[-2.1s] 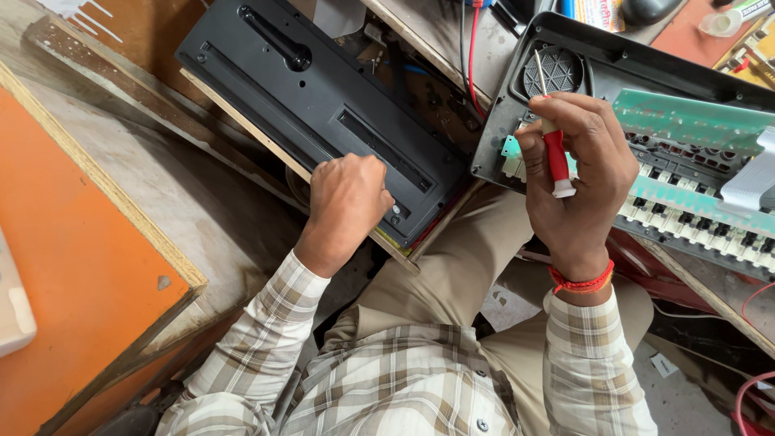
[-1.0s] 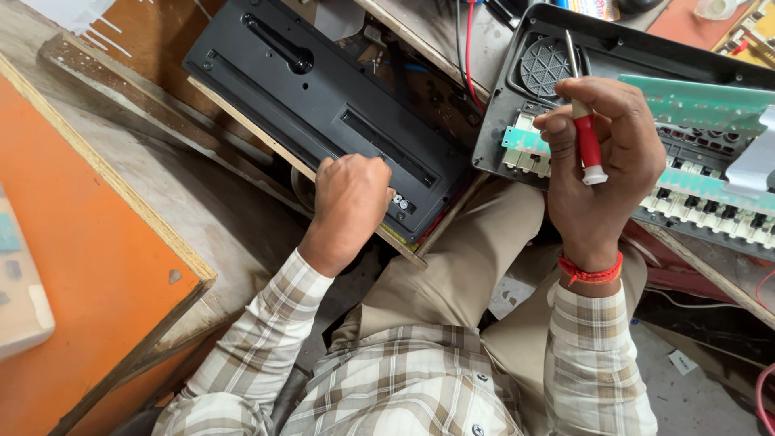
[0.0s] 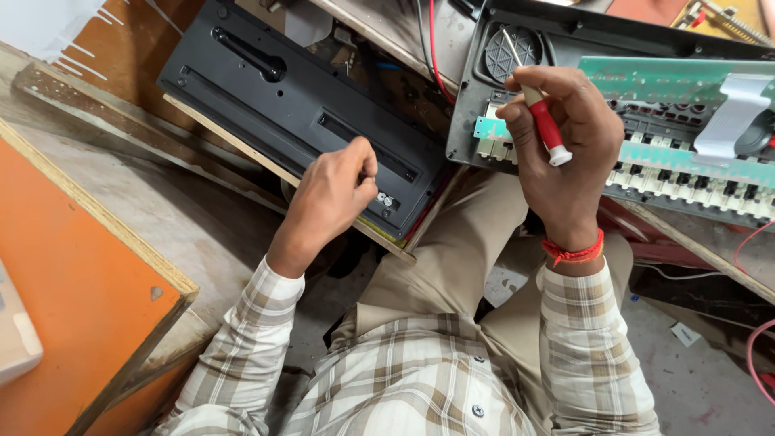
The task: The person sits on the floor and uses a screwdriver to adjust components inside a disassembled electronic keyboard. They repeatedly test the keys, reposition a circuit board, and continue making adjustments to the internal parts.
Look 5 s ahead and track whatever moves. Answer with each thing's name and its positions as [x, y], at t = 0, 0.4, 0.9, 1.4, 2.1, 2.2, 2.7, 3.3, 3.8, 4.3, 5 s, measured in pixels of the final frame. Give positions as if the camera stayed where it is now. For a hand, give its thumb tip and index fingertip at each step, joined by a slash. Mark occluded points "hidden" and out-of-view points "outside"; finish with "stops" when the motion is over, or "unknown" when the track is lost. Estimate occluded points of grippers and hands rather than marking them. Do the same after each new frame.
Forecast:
red-handled screwdriver: [538, 109] [573, 101] [542, 127] [550, 117] [552, 113] [550, 116] [535, 112] [533, 111] [534, 110] [536, 111] [568, 97]
small screw: hidden hidden [486, 124] [489, 119] [483, 117] [482, 117] [478, 114] [475, 112] [477, 112] [478, 112] [480, 118]
left hand: [373, 172]/[368, 166] [428, 123]/[438, 114] [487, 123]/[477, 96] [480, 122]/[478, 113] [474, 124]/[473, 117] [474, 123]/[473, 117] [473, 118]/[470, 112] [471, 117]/[467, 111] [470, 115]/[467, 109] [475, 118]/[471, 111] [473, 128]/[475, 113]
right hand: [506, 101]/[522, 84] [534, 93]/[535, 73] [488, 128]/[515, 115] [507, 112]/[529, 97] [524, 120]/[527, 104] [516, 139]/[525, 114] [494, 139]/[515, 115] [493, 136]/[514, 116] [496, 140]/[515, 117] [496, 138]/[515, 118] [530, 90]/[532, 69]

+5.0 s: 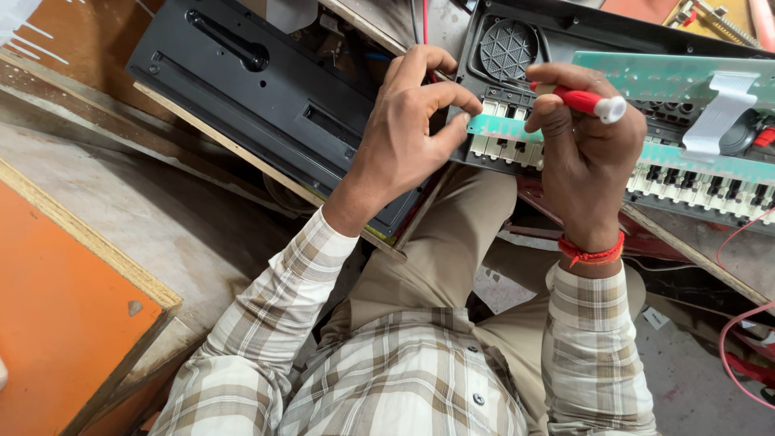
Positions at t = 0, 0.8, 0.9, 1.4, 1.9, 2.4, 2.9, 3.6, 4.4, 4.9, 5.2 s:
red-handled screwdriver: [569, 98] [550, 100] [548, 101] [538, 99] [508, 86] [511, 92] [493, 82] [498, 83] [509, 71] [502, 52] [493, 60]
left hand: [469, 125]/[471, 110] [470, 137]/[474, 113] [470, 137]/[474, 113] [469, 137]/[471, 113] [471, 138]/[471, 113] [471, 139]/[472, 115] [469, 141]/[469, 114] [469, 140]/[469, 117] [488, 172]/[477, 72] [490, 162]/[474, 52] [490, 159]/[474, 53]
right hand: [532, 90]/[532, 68] [520, 98]/[534, 100] [518, 99]/[532, 101] [496, 93]/[525, 86] [497, 90]/[526, 44] [493, 94]/[520, 60] [482, 90]/[502, 55] [480, 93]/[509, 53] [494, 75]/[533, 41] [487, 58]/[518, 26] [480, 70]/[503, 32]

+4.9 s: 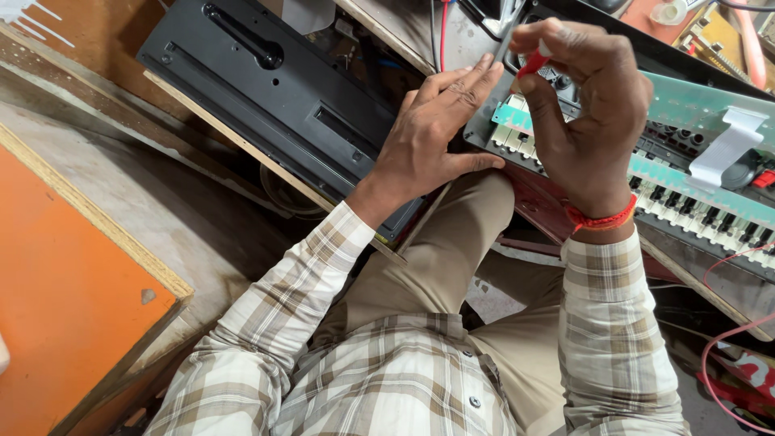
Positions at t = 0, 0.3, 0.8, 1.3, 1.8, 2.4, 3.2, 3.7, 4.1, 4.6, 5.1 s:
red-handled screwdriver: [530, 67] [521, 74] [522, 71] [549, 67] [531, 65] [533, 71] [583, 87] [592, 122] [598, 129] [580, 133] [578, 141]
left hand: [503, 174]/[496, 66] [503, 170]/[496, 66] [505, 172]/[498, 65] [505, 174]/[500, 65] [502, 169]/[499, 63] [505, 173]/[500, 65] [468, 136]/[459, 75] [365, 192]/[358, 190] [376, 197]/[368, 195] stops
right hand: [514, 72]/[550, 43] [506, 83]/[535, 48] [508, 73]/[540, 48] [522, 73]/[568, 45] [511, 74]/[553, 49] [507, 70]/[543, 51] [575, 77]/[633, 69] [583, 114]/[646, 108] [586, 120]/[646, 119] [570, 127]/[628, 118] [564, 138]/[622, 130]

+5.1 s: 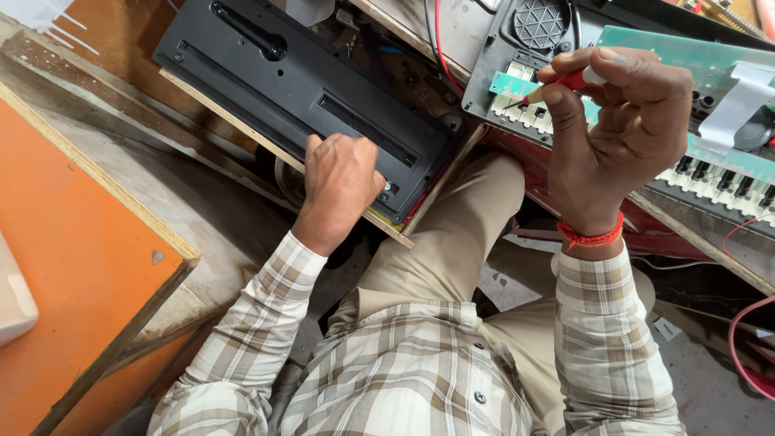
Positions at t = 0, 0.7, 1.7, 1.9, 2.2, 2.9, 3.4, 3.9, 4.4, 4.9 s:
red-handled screwdriver: [558, 85] [568, 78] [563, 42] [563, 42] [563, 42] [567, 44] [564, 44] [556, 40] [551, 40] [559, 37]
left hand: [373, 169]/[365, 171] [389, 141]/[380, 138] [492, 85]/[493, 72] [494, 87]/[495, 73] [493, 84]/[495, 71] [492, 87]/[496, 72] [492, 90]/[495, 75] [493, 84]/[491, 71] stops
right hand: [545, 84]/[600, 67] [559, 72]/[616, 60] [555, 36]/[611, 20] [556, 36]/[611, 20] [556, 37]/[611, 19] [558, 39]/[613, 20] [556, 40]/[609, 22] [550, 35]/[602, 18] [544, 37]/[595, 13] [554, 30]/[610, 5]

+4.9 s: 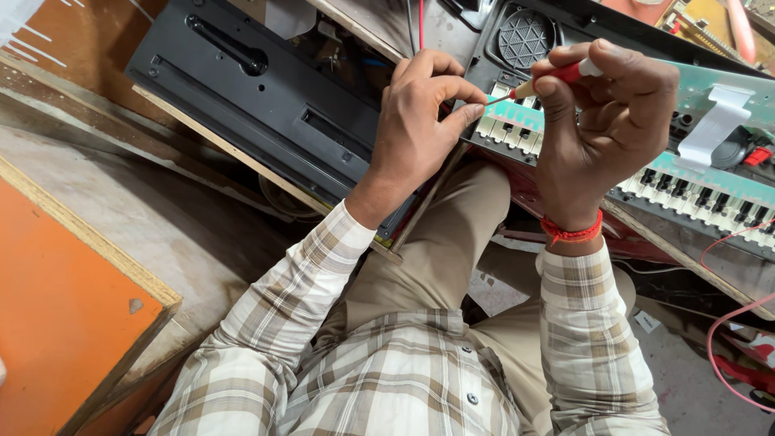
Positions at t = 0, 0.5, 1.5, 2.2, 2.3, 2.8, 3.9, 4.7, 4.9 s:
red-handled screwdriver: [547, 80] [544, 81] [514, 76] [501, 79] [503, 80] [510, 80] [500, 89] [514, 85] [501, 90]
left hand: [482, 111]/[478, 98] [482, 110]/[481, 96] [480, 115]/[478, 98] [480, 114]/[476, 101] [479, 116]/[474, 104] [477, 115]/[474, 102] [500, 157]/[456, 122] stops
right hand: [543, 72]/[598, 53] [539, 73]/[591, 53] [512, 78]/[540, 54] [493, 78]/[512, 53] [489, 80]/[511, 50] [489, 86]/[517, 63] [483, 81]/[507, 69] [487, 86]/[522, 70] [485, 90]/[510, 78]

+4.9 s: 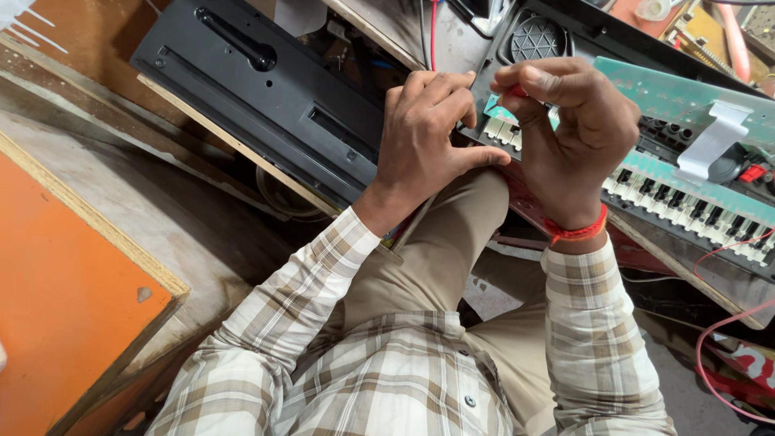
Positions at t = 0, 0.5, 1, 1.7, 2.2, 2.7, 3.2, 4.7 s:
red-handled screwdriver: [515, 92] [527, 86] [511, 88] [511, 88] [509, 83] [521, 89] [503, 117] outside
open electronic keyboard with circuit boards: [645, 124] [645, 125] [643, 124] [640, 125] [641, 125] [663, 134] [706, 175] [699, 172]
left hand: [509, 164]/[460, 125] [510, 165]/[461, 126] [508, 164]/[460, 125] [510, 163]/[458, 125] [513, 167]/[459, 125] [501, 159]/[463, 127] [500, 135]/[480, 115] [547, 175]/[537, 135]
right hand: [499, 92]/[524, 81] [499, 86]/[543, 70] [504, 96]/[531, 79] [500, 94]/[532, 77] [500, 76]/[526, 64] [503, 81]/[537, 85] [493, 113]/[501, 116] outside

